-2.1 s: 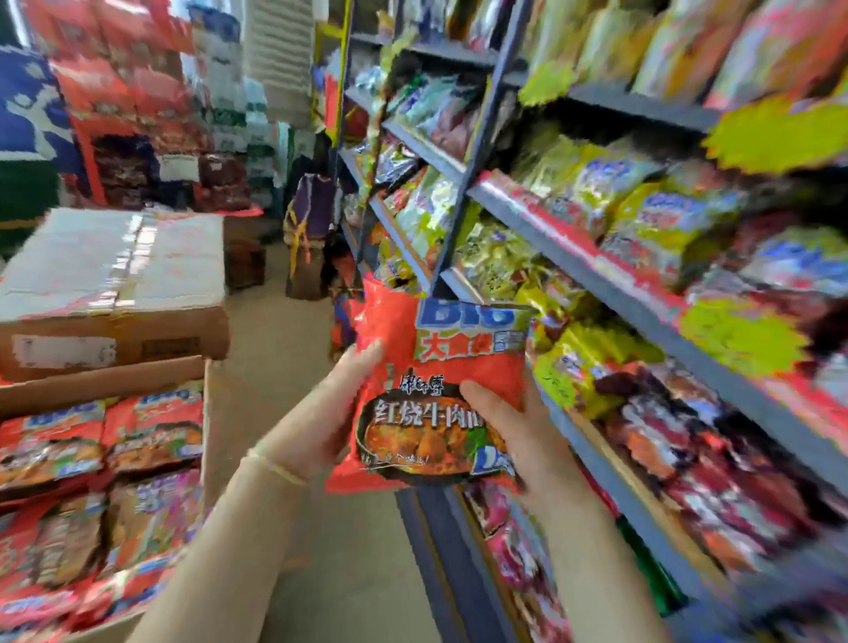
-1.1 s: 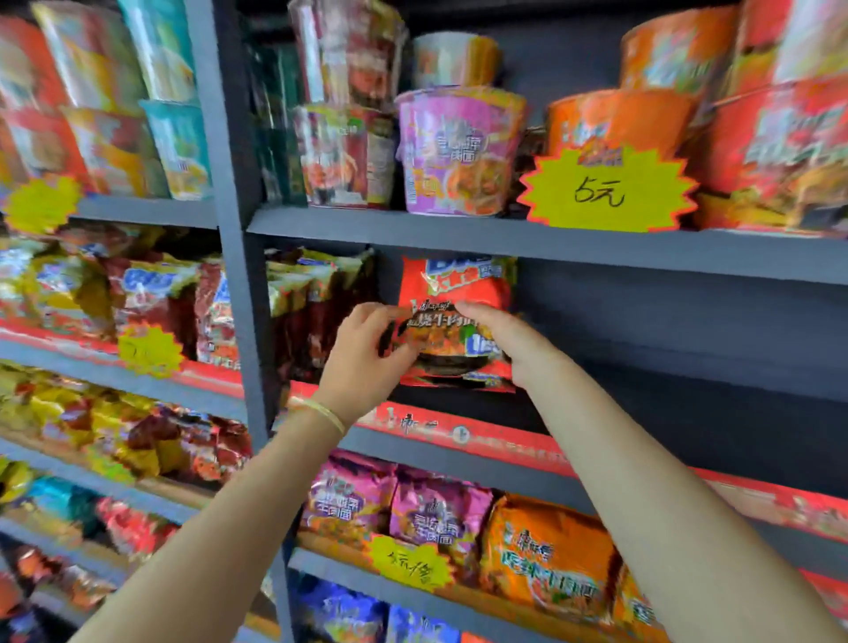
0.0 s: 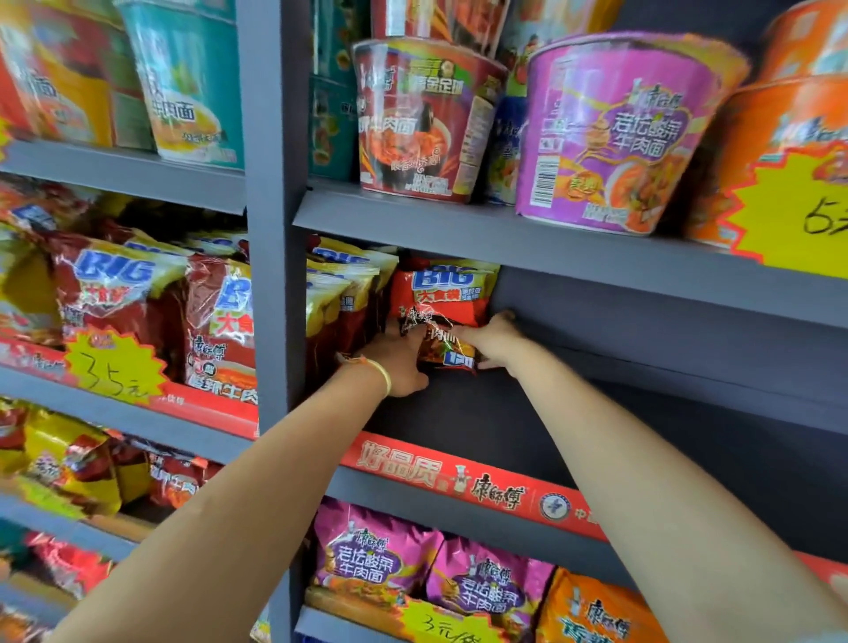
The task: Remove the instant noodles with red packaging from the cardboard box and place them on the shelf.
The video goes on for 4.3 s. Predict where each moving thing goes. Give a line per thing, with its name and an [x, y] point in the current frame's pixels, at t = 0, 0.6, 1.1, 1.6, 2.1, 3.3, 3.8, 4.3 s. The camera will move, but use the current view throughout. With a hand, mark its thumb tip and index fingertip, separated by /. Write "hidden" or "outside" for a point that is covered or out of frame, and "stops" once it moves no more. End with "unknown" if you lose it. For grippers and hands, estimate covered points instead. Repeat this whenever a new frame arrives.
left hand: [420, 380]/[421, 320] [146, 603]/[159, 602] unknown
right hand: [448, 327]/[479, 327] [208, 561]/[194, 616] unknown

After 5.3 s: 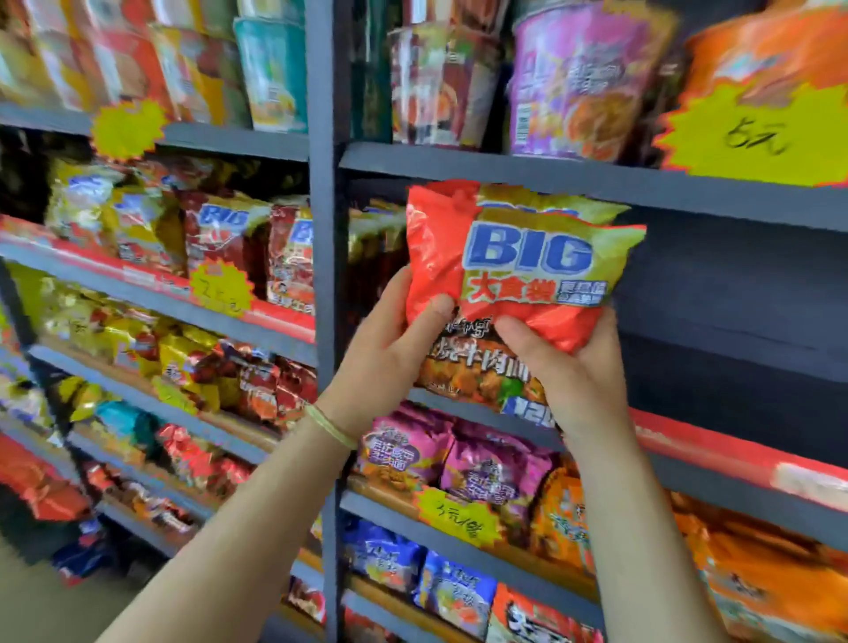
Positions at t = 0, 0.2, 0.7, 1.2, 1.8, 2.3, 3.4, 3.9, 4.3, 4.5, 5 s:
red instant noodle packet: [523, 206] hidden hidden hidden hidden [564, 234] hidden hidden hidden hidden hidden
red instant noodle packet: [510, 312] [553, 294] [469, 258] [477, 275] [562, 281] [547, 282] hidden hidden hidden hidden hidden
left hand: [452, 301]/[452, 267] [501, 319]/[476, 336] [428, 312]/[410, 279] [436, 292]/[427, 287] [490, 305]/[492, 250] [485, 305]/[487, 246] outside unknown
right hand: [498, 323]/[549, 276] [544, 294]/[593, 275] [465, 254]/[501, 253] [477, 293]/[486, 274] [559, 285]/[585, 282] [546, 279]/[565, 279] [2, 524]/[22, 535] outside outside outside outside

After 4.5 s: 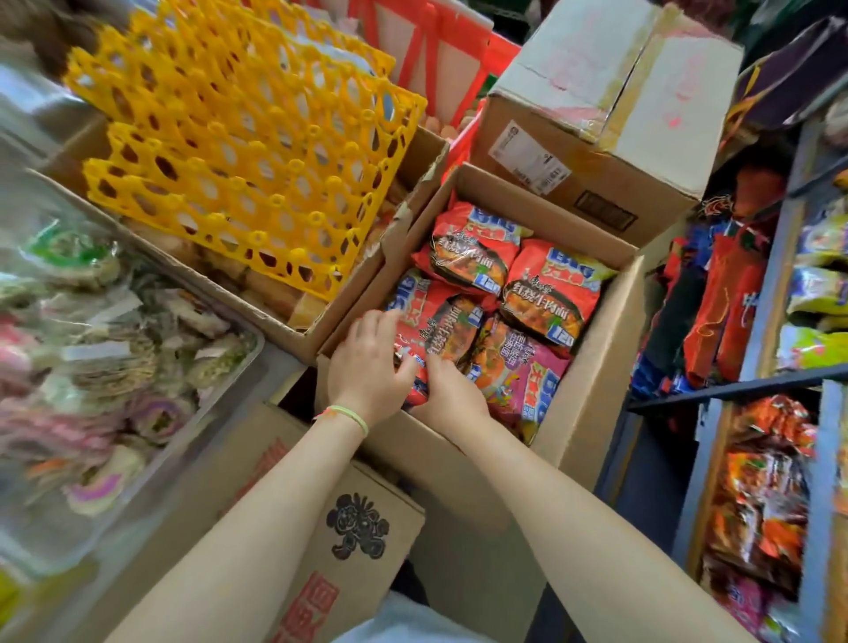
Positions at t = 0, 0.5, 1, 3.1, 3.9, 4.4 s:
red instant noodle packets: [408, 367] [418, 355] [529, 366] hidden hidden hidden
left hand: [410, 353]/[395, 314] [418, 348]/[399, 309] [492, 359]/[465, 305] unknown
right hand: [403, 407]/[422, 357] [444, 386]/[444, 390] [603, 306]/[602, 313] unknown

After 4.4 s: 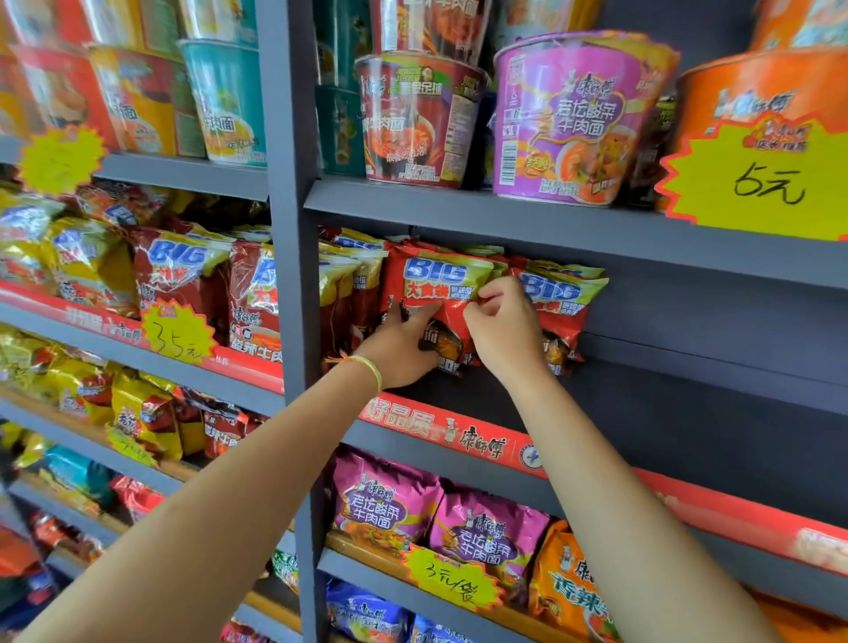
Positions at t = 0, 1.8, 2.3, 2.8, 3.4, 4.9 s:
red instant noodle packets: [435, 305] hidden hidden hidden hidden [452, 301]

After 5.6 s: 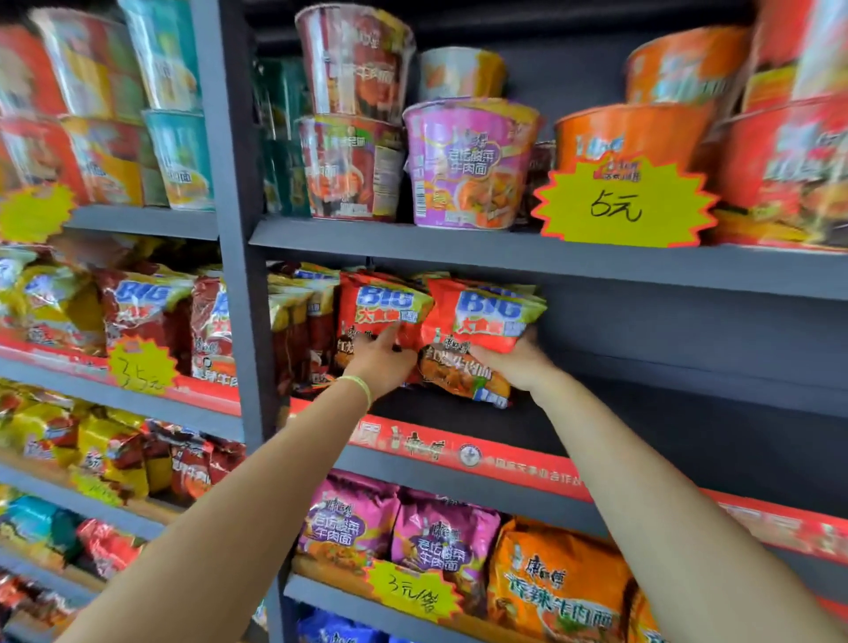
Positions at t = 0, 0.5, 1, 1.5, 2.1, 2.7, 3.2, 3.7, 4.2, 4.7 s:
red instant noodle packets: [474, 339] [477, 347] [480, 354] [487, 334] [492, 336] hidden hidden hidden hidden hidden
left hand: [408, 352]/[399, 320] [426, 377]/[389, 313] [419, 368]/[393, 325] [439, 364]/[428, 299] [419, 369]/[427, 313] outside unknown
right hand: [457, 339]/[501, 325] [466, 363]/[488, 343] [501, 333]/[529, 358] [443, 381]/[455, 294] [449, 342]/[453, 333] outside unknown

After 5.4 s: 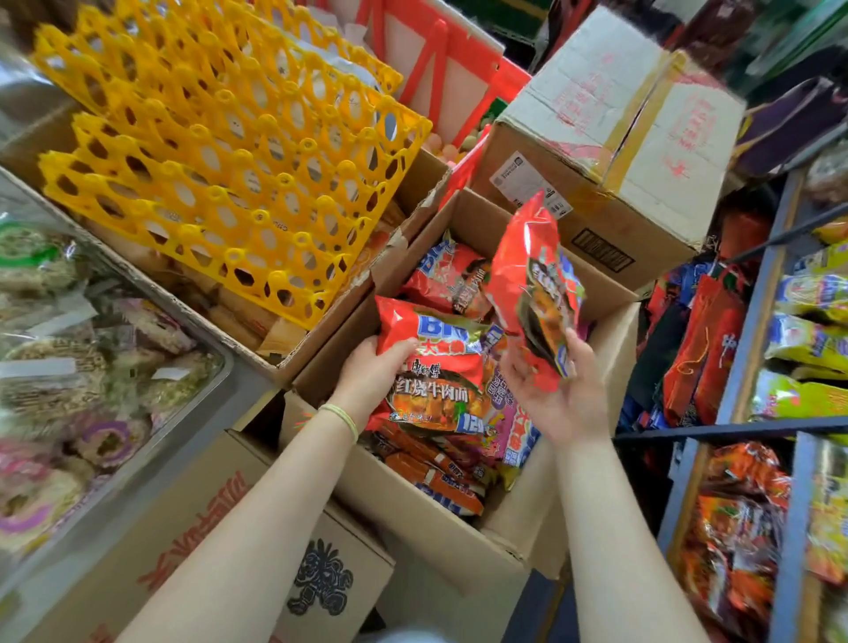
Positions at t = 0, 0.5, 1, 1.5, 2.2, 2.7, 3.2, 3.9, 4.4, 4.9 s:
red instant noodle packet: [432, 371] [562, 408] hidden hidden hidden hidden hidden hidden hidden hidden
red instant noodle packet: [537, 292] [705, 477] hidden hidden hidden hidden hidden hidden hidden hidden
left hand: [419, 336]/[411, 342] [631, 426]/[628, 417] unknown
right hand: [549, 326]/[523, 322] [791, 532]/[725, 485] unknown

